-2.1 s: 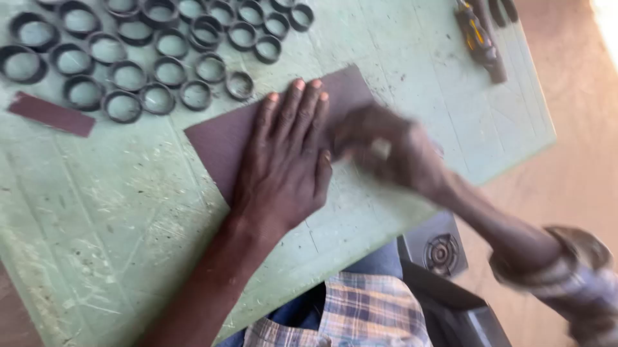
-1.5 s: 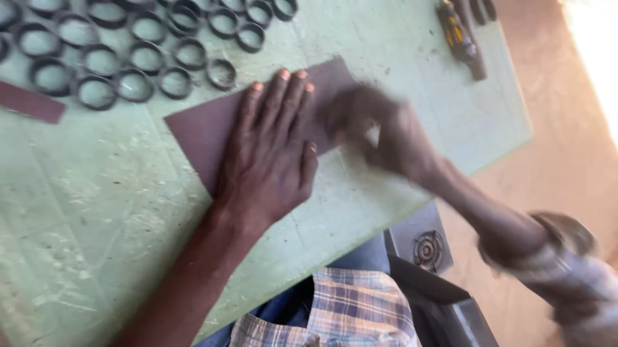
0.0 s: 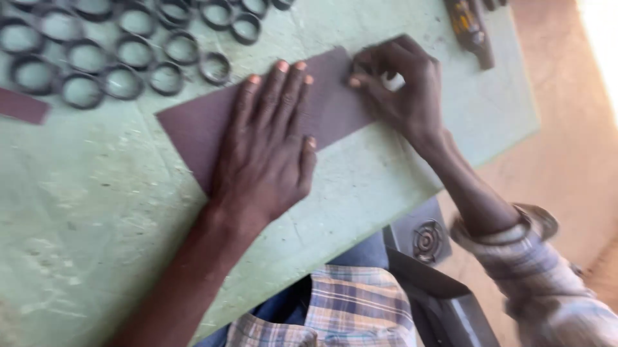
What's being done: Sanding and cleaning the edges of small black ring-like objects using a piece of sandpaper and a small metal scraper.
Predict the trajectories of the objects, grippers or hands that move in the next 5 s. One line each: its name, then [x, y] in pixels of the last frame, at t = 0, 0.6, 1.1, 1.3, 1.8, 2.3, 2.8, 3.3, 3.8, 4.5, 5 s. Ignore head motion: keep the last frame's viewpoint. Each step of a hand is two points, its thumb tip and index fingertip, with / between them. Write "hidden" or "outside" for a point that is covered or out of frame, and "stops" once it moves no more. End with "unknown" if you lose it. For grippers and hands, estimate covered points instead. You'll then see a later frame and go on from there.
small black ring: [358, 73] [368, 89] [378, 106] [380, 110] [423, 125] [430, 154] [428, 166] [429, 149] [422, 194] outside outside
flat metal scraper blade: hidden hidden hidden [456, 147] hidden hidden hidden hidden hidden hidden outside
left hand: [313, 135]/[302, 74] [312, 133]/[303, 74] [303, 142]/[300, 76] [315, 150]/[317, 81] [431, 156]/[433, 138] [443, 177]/[419, 195] [424, 164]/[410, 177] [400, 132]/[402, 62] [419, 185]/[403, 194] [554, 58]/outside unknown
right hand: [351, 80]/[361, 60] [353, 102]/[341, 99] [382, 118]/[379, 99] [418, 113]/[376, 90] [459, 133]/[419, 111] [456, 160]/[417, 141] [407, 182]/[448, 146] [415, 184]/[430, 127] [453, 175]/[427, 171] [399, 123]/[399, 122] outside

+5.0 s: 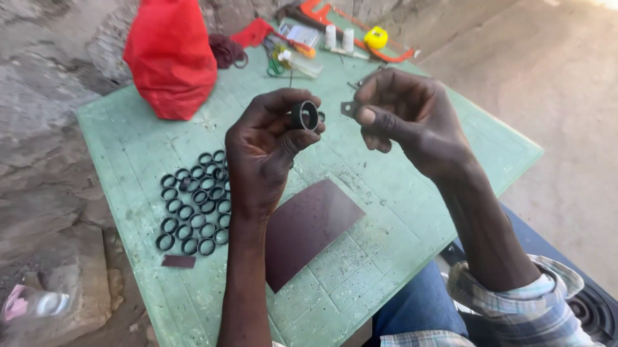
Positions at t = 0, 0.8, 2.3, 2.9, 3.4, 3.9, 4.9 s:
small black ring: [305, 116] [329, 122] [342, 121] [357, 125] [343, 141] [348, 131] [357, 144]
flat metal scraper blade: [355, 110] [346, 115] [358, 120] [369, 131] [369, 130] [362, 136] [366, 138]
left hand: [319, 135]/[302, 96] [337, 129]/[340, 107] [343, 121]/[347, 113] [363, 148]/[358, 102] [322, 124]/[353, 143] [355, 143]/[352, 113] [348, 137]/[368, 138]
right hand: [361, 118]/[360, 106] [349, 122]/[358, 116] [364, 128]/[365, 128] [371, 135]/[368, 136] [371, 124]/[387, 123] [365, 138]/[367, 142] [369, 137]/[378, 131]

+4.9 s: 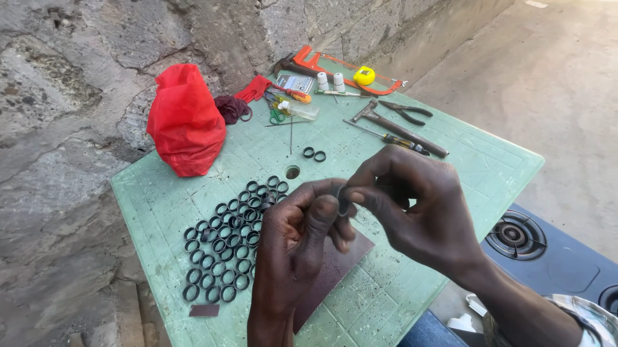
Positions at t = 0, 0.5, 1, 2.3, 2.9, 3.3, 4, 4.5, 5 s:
small black ring: [342, 200] [325, 191] [333, 180] [330, 187] [336, 194] [340, 204] [334, 195] [330, 192] [330, 190]
flat metal scraper blade: [348, 195] [366, 160] [343, 164] [345, 173] [350, 178] [354, 209] [355, 190] [346, 175] [358, 163]
left hand: [331, 197]/[353, 192] [323, 201]/[326, 170] [334, 190]/[330, 165] [329, 199]/[321, 170] [341, 207]/[330, 176] [339, 209]/[336, 186] [333, 203]/[322, 176] [328, 204]/[322, 173] [329, 201]/[327, 177]
right hand: [352, 192]/[359, 186] [380, 174]/[375, 160] [351, 185]/[353, 181] [351, 184]/[349, 173] [369, 184]/[364, 175] [372, 207]/[362, 205] [383, 195]/[370, 190] [352, 199]/[363, 199] [344, 212]/[350, 202]

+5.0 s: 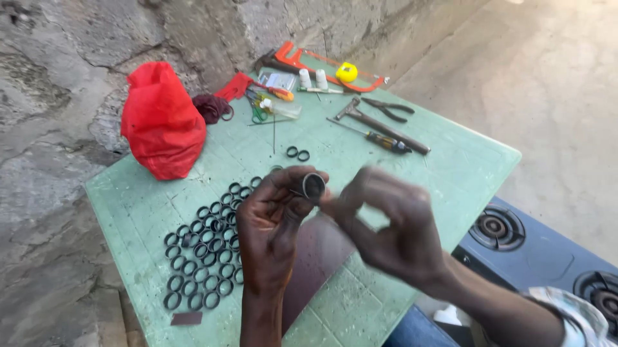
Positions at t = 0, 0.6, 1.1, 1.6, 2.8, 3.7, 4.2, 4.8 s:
small black ring: [313, 186] [312, 182] [312, 188] [319, 192] [324, 202] [328, 201] [323, 203] [320, 197]
flat metal scraper blade: [340, 157] [355, 142] [333, 198] [358, 190] [358, 195] [359, 201] [343, 200] [366, 188]
left hand: [312, 197]/[310, 172] [315, 198]/[311, 164] [318, 203]/[308, 167] [320, 198]/[320, 176] [313, 198]/[331, 188] [323, 193]/[327, 185] [315, 193]/[321, 182] [303, 187]/[323, 179]
right hand: [327, 208]/[333, 198] [368, 163]/[375, 155] [341, 206]/[339, 194] [344, 192]/[353, 201] [346, 198]/[352, 202] [342, 205]/[353, 218] [344, 203]/[355, 213] [373, 187]/[382, 193]

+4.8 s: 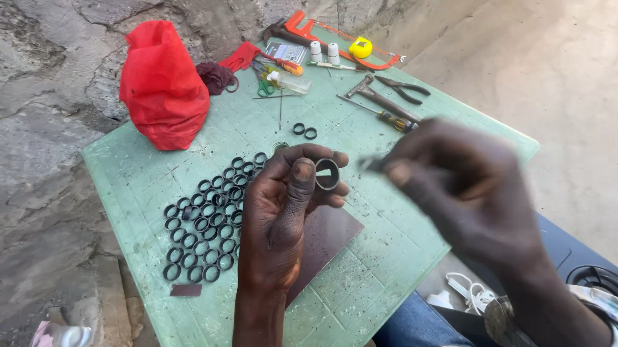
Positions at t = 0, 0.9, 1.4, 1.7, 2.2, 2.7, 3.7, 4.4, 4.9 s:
small black ring: [326, 174] [334, 182] [353, 194] [334, 178] [320, 174] [311, 165] [316, 189] [310, 171] [306, 169]
flat metal scraper blade: [379, 166] [379, 186] [393, 134] [351, 176] [344, 161] [344, 133] [332, 191] [340, 183] [363, 167]
left hand: [309, 163]/[330, 155] [346, 193]/[326, 141] [340, 188]/[362, 177] [320, 190]/[326, 151] [316, 193]/[305, 157] [312, 184]/[295, 148] [314, 193]/[313, 168] [318, 187]/[299, 150] [316, 189]/[295, 151]
right hand: [387, 165]/[395, 172] [365, 187]/[374, 193] [396, 142]/[409, 147] [360, 187]/[354, 182] [344, 178]/[356, 171] [360, 158]/[374, 160] [344, 192]/[339, 187] [346, 201]/[356, 197] [360, 184]/[360, 179]

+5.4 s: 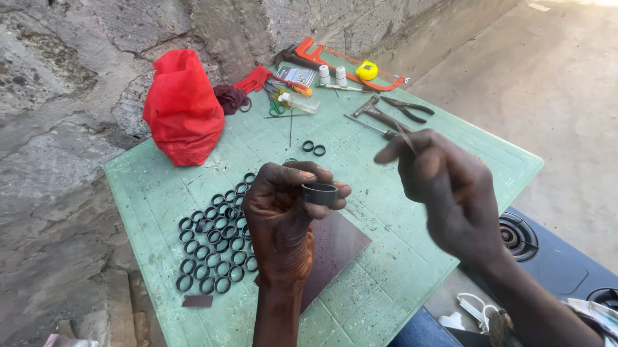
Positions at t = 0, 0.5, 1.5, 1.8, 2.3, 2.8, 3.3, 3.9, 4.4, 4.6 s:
small black ring: [320, 194] [349, 183] [346, 187] [347, 190] [353, 194] [365, 184] [370, 178] [374, 172] [364, 198] [348, 182]
flat metal scraper blade: [406, 138] [412, 186] [421, 187] [422, 187] [421, 184] [430, 150] [419, 130] [417, 143] [386, 154] [389, 157]
left hand: [324, 198]/[305, 179] [358, 200]/[327, 158] [335, 196]/[333, 176] [336, 195]/[328, 183] [337, 201]/[331, 187] [370, 198]/[358, 187] [400, 208]/[373, 178] [357, 194]/[352, 187] [373, 216]/[364, 181] [367, 195]/[342, 168]
right hand: [406, 167]/[387, 157] [365, 194]/[368, 167] [360, 197]/[366, 168] [361, 191]/[365, 168] [361, 196]/[363, 170] [379, 191]/[377, 179] [409, 153]/[400, 170] [406, 156]/[394, 183] [387, 164]/[381, 193] [377, 177]/[363, 191]

